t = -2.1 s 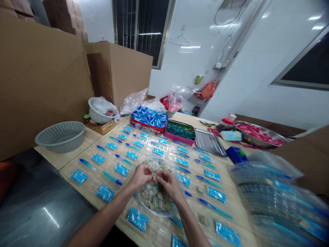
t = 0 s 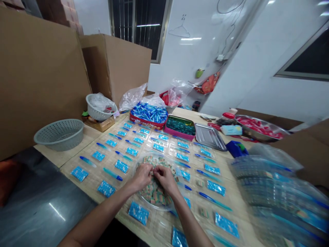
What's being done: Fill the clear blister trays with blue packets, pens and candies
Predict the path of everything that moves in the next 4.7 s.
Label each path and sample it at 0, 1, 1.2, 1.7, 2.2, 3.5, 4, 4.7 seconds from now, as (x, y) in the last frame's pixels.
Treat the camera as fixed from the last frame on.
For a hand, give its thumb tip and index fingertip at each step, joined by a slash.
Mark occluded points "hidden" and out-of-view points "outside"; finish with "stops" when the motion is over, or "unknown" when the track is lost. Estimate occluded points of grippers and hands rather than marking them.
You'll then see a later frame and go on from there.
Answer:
small tan and green candy: (153, 171) (189, 160) (202, 159) (201, 165) hidden (198, 163) stops
left hand: (148, 174)/(152, 175) (158, 171)/(154, 169) (158, 170)/(154, 170) (157, 169)/(154, 170) (149, 166)/(151, 166) (153, 169)/(150, 168) (151, 166)/(148, 166) (154, 168)/(150, 167)
right hand: (155, 173)/(153, 173) (191, 159)/(191, 160) (204, 158)/(205, 159) (202, 162)/(199, 163) (188, 159)/(186, 159) (156, 172)/(159, 171) (157, 170)/(160, 170) (157, 169)/(158, 169)

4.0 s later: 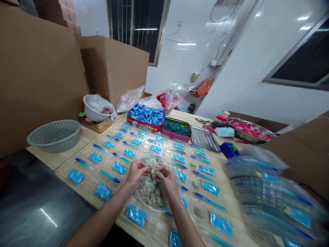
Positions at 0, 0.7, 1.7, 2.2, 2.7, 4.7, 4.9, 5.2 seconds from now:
small tan and green candy: (155, 172) (153, 172) (152, 170) (154, 170) (151, 172) (192, 149) stops
left hand: (149, 168)/(145, 167) (151, 169)/(148, 168) (151, 170)/(149, 168) (151, 170)/(149, 169) (153, 174)/(151, 172) unknown
right hand: (155, 172)/(157, 172) (154, 170)/(156, 170) (154, 170)/(153, 169) (156, 170)/(157, 169) (155, 172)/(152, 174) (195, 150)/(193, 150) (195, 149)/(193, 150) (193, 149)/(193, 149)

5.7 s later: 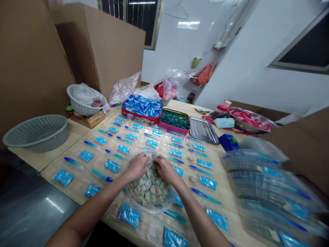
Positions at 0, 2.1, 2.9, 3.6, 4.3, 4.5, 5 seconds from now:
small tan and green candy: hidden hidden (154, 176) (184, 189) (151, 177) (146, 180) (144, 181)
right hand: (158, 166)/(153, 165) (154, 178)/(155, 178) (159, 182)/(156, 180) (183, 192)/(184, 190) (155, 182)/(154, 182) (151, 185)/(148, 185) (147, 184)/(145, 185)

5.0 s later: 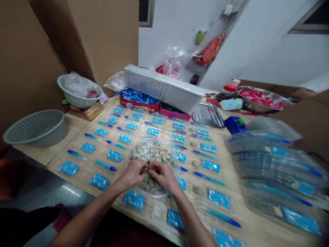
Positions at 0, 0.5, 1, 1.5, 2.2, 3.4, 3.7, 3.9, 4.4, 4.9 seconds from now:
left hand: (142, 173)/(147, 172) (141, 173)/(146, 173) (139, 172)/(145, 174) (139, 170)/(144, 171) (142, 174)/(146, 173) (141, 174)/(146, 174) (141, 175)/(146, 174) (141, 175)/(146, 175) (147, 176)/(147, 169) (151, 172)/(147, 166)
right hand: (149, 171)/(148, 173) (152, 176)/(150, 174) (152, 176)/(149, 174) (152, 175)/(148, 174) (150, 175)/(149, 174) (152, 173)/(149, 171) (149, 172)/(148, 172) (149, 175)/(147, 172) (149, 174)/(150, 171) (150, 174)/(147, 164)

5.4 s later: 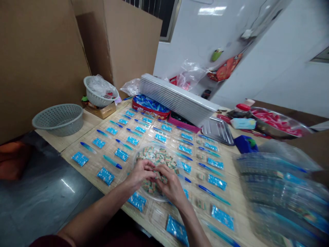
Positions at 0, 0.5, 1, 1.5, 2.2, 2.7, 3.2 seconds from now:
small tan and green candy: (157, 174) (158, 174) (159, 169) (157, 168) (179, 137) (179, 129) (178, 131)
left hand: (157, 176)/(154, 167) (158, 175)/(156, 168) (160, 172)/(157, 165) (157, 169)/(159, 170) (160, 162)/(156, 162) unknown
right hand: (157, 177)/(151, 171) (153, 177)/(152, 171) (159, 173)/(159, 166) (160, 170)/(159, 169) (179, 136)/(180, 136) (181, 131)/(180, 130) (181, 132)/(178, 133)

